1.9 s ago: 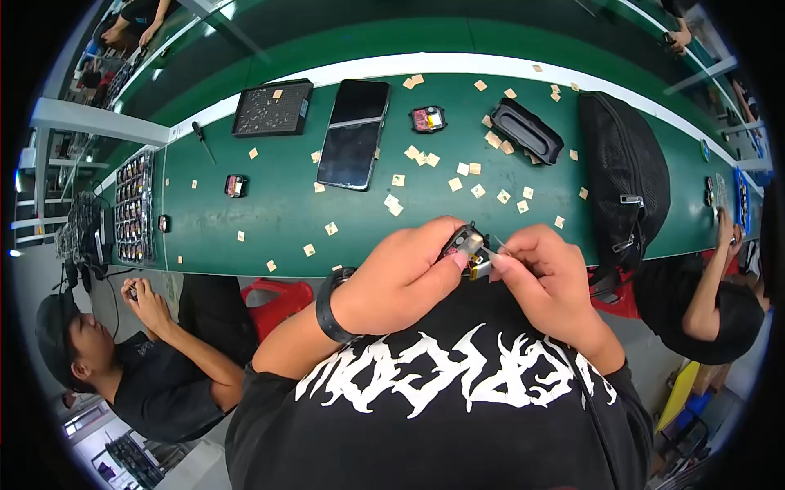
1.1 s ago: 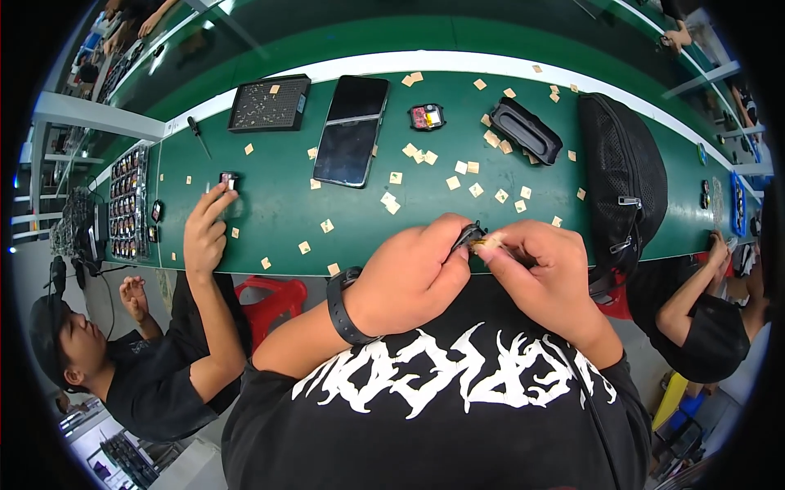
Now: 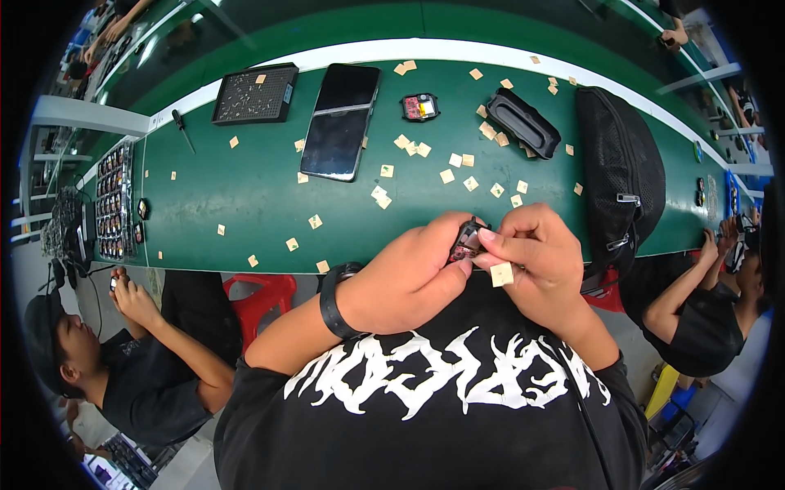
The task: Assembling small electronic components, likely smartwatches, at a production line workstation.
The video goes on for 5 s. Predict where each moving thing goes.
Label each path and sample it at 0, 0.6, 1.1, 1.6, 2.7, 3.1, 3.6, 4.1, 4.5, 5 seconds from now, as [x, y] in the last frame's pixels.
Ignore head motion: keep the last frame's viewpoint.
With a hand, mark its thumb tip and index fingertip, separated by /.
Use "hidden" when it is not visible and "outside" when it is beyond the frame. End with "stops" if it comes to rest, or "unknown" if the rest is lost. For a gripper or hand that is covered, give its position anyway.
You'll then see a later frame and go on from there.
black smartwatch case with red circuit board: [467, 241] [460, 258] [465, 255] [346, 217] [197, 208] hidden hidden hidden hidden hidden
black smartwatch case with red circuit board: hidden hidden hidden hidden [633, 137] [611, 195] [501, 184] [489, 178] [506, 191] [498, 196]
metal tweezers: [515, 268] [507, 293] [515, 312] [522, 256] [615, 230] [639, 222] [571, 227] [544, 246] [519, 229] [540, 253]
small tan square of backing paper: [502, 274] [501, 309] [503, 328] [497, 262] hidden hidden hidden hidden hidden hidden
left hand: [461, 265]/[477, 230] [448, 278]/[478, 249] [447, 286]/[478, 247] [346, 220]/[353, 212] [212, 197]/[196, 192] [523, 238]/[528, 179] [502, 193]/[498, 166] [484, 185]/[475, 163] [496, 209]/[493, 188] [488, 198]/[484, 191]
right hand: [485, 257]/[477, 237] [473, 283]/[459, 250] [480, 276]/[480, 239] [517, 257]/[518, 201] [628, 145]/[631, 131] [605, 219]/[628, 174] [569, 218]/[560, 231] [535, 228]/[523, 215] [518, 222]/[527, 227] [537, 225]/[547, 226]

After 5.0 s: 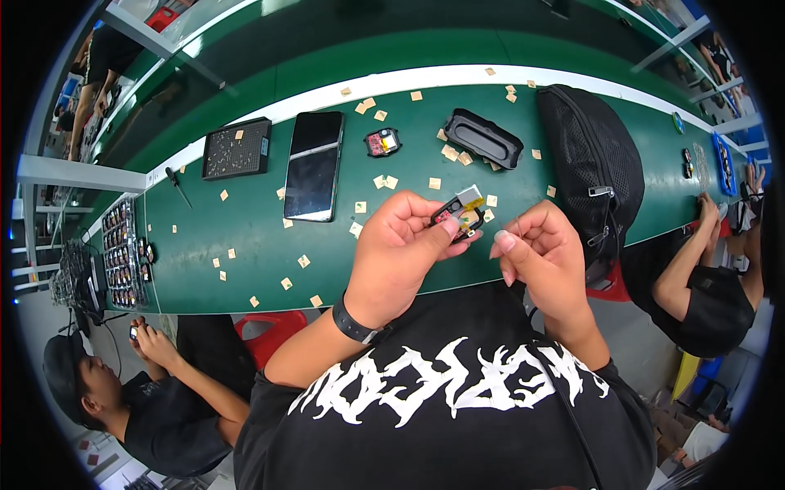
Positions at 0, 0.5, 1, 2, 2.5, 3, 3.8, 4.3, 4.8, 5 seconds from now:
black smartwatch case with red circuit board: [460, 217] [467, 220] [460, 232] [466, 240] [453, 270] [440, 262] [444, 266] stops
metal tweezers: [509, 263] [489, 251] [516, 241] [506, 229] [493, 255] [485, 268] [472, 287] [461, 296] stops
left hand: [450, 221]/[446, 214] [453, 232]/[447, 224] [458, 242]/[448, 234] [453, 263]/[459, 237] [428, 273]/[455, 251] [405, 257]/[437, 243] [410, 263]/[438, 245] [416, 261]/[445, 246] [411, 256]/[438, 241] [410, 255]/[439, 241]
right hand: [501, 238]/[514, 236] [486, 242]/[493, 244] [484, 238]/[485, 224] [479, 244]/[484, 232] [470, 273]/[471, 249] [488, 259]/[496, 235] [494, 291]/[486, 272] [491, 302]/[476, 281] stops

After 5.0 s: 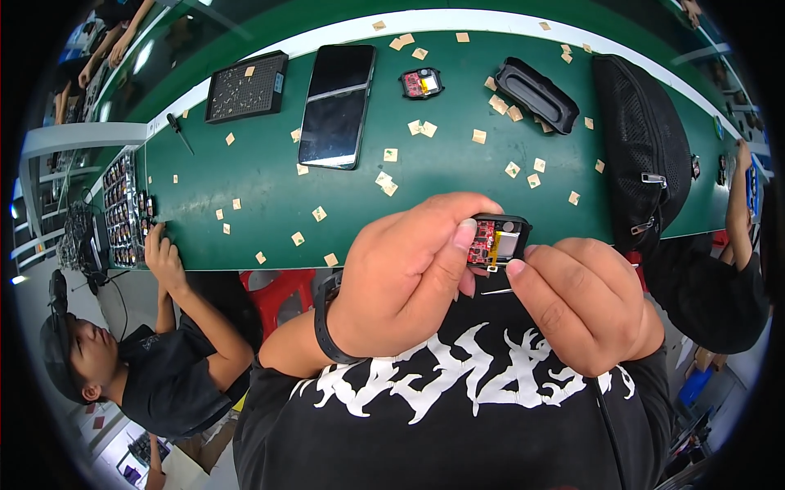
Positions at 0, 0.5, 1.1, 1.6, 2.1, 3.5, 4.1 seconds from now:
black smartwatch case with red circuit board: [498, 243] [496, 244] [488, 251] [487, 254] [482, 258] [486, 271] [482, 251]
metal tweezers: [507, 277] [504, 273] [498, 282] [498, 283] [502, 291] [489, 292] [494, 275]
left hand: [460, 223]/[492, 208] [460, 230]/[489, 213] [459, 233]/[486, 215] [455, 234]/[483, 218] [455, 235]/[483, 223] [453, 249]/[480, 230] [458, 255]/[465, 220]
right hand: [535, 288]/[530, 261] [532, 287]/[528, 261] [527, 291]/[521, 265] [526, 294]/[522, 267] [529, 302]/[528, 276] [522, 318]/[512, 282] [521, 305]/[521, 278]

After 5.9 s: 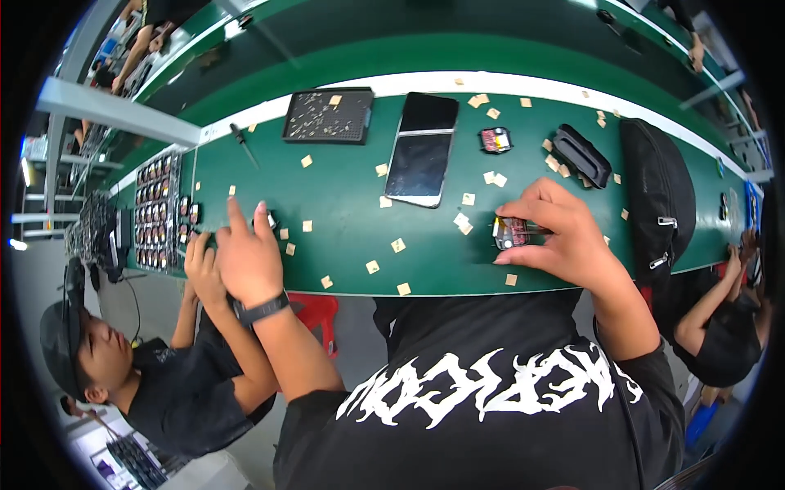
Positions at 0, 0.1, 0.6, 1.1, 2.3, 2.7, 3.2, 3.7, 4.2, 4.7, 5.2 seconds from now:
black smartwatch case with red circuit board: [510, 232] [516, 223] [497, 230] [517, 209] [556, 233] [558, 232] [559, 238] [448, 203] [382, 198] [306, 196] hidden
black smartwatch case with red circuit board: hidden hidden hidden hidden hidden hidden hidden hidden [680, 196] [698, 210] [589, 213]
metal tweezers: [535, 230] [543, 230] [524, 229] [569, 224] [599, 253] [604, 258] [597, 234] hidden hidden hidden [650, 247]
left hand: [266, 211]/[240, 203] [371, 217]/[325, 172] [504, 239]/[504, 196] [516, 223]/[518, 198] [544, 247]/[557, 216] [545, 245]/[558, 221] [544, 255]/[560, 228] [425, 213]/[426, 197] [248, 197]/[226, 191] [420, 207]/[421, 188] [591, 226]/[594, 195]
right hand: [508, 261]/[508, 217] [498, 258]/[510, 211] [522, 241]/[518, 216] [566, 252]/[555, 216] [568, 254]/[573, 233] [570, 249]/[573, 239] [563, 239]/[571, 231] [612, 241]/[617, 229] [667, 196]/[675, 170] [695, 206]/[698, 202] [660, 224]/[634, 233]

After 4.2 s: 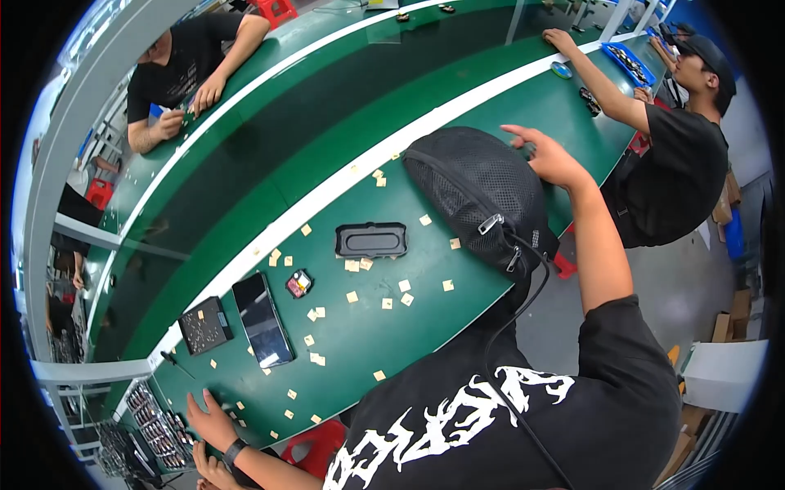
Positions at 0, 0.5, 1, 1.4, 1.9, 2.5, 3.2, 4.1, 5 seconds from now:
black smartwatch case with red circuit board: [238, 386] [206, 403] hidden hidden hidden hidden hidden hidden hidden
black smartwatch case with red circuit board: [527, 149] [551, 148] [373, 309] [357, 329] [362, 335] [366, 346] [365, 343] [382, 348] [335, 369]
metal tweezers: hidden hidden [451, 293] [428, 351] [395, 330] [406, 330] [414, 339] [417, 319] hidden
left hand: [201, 394]/[186, 396] [274, 369]/[269, 355] [378, 320]/[376, 284] [355, 336]/[348, 328] [366, 343]/[359, 323] [373, 353]/[369, 340] [372, 350]/[378, 331] [383, 364]/[384, 330] [341, 387]/[329, 348]
right hand: [513, 164]/[506, 130] [545, 147]/[548, 139] [443, 267]/[429, 291] [413, 323]/[415, 354] [404, 334]/[400, 331] [401, 341]/[395, 329] [401, 355]/[392, 343] [389, 344]/[409, 329] [557, 142]/[558, 122]

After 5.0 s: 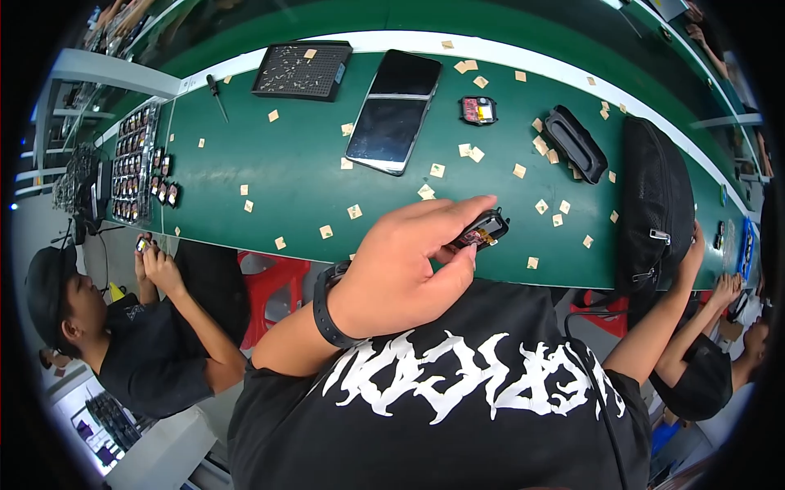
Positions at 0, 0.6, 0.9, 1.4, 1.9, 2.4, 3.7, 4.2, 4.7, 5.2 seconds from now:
black smartwatch case with red circuit board: [480, 232] [453, 189] [490, 154] [478, 146] [478, 146] [478, 146] [478, 146] [478, 146] [479, 147] [503, 201]
black smartwatch case with red circuit board: hidden [697, 222] [709, 228] [551, 208] [531, 218] [544, 235] [548, 261] [529, 248] [248, 164] [248, 152]
metal tweezers: hidden hidden hidden [599, 235] [570, 246] [542, 247] [584, 255] [597, 251] [502, 158] [548, 212]
left hand: [458, 254]/[487, 202] [446, 197]/[449, 174] [482, 155]/[483, 132] [537, 222]/[541, 184] [496, 228]/[516, 194] [509, 239]/[533, 202] [510, 270]/[550, 220] [512, 272]/[535, 218] [252, 165]/[248, 155] [487, 207]/[502, 166]
right hand: [682, 229]/[693, 218] [694, 213]/[696, 216] [705, 238]/[712, 237] [580, 240]/[587, 233] [554, 249]/[565, 251] [548, 263]/[556, 254] [538, 260]/[552, 252] [582, 252]/[581, 250] [490, 173]/[499, 138] [514, 241]/[527, 188]

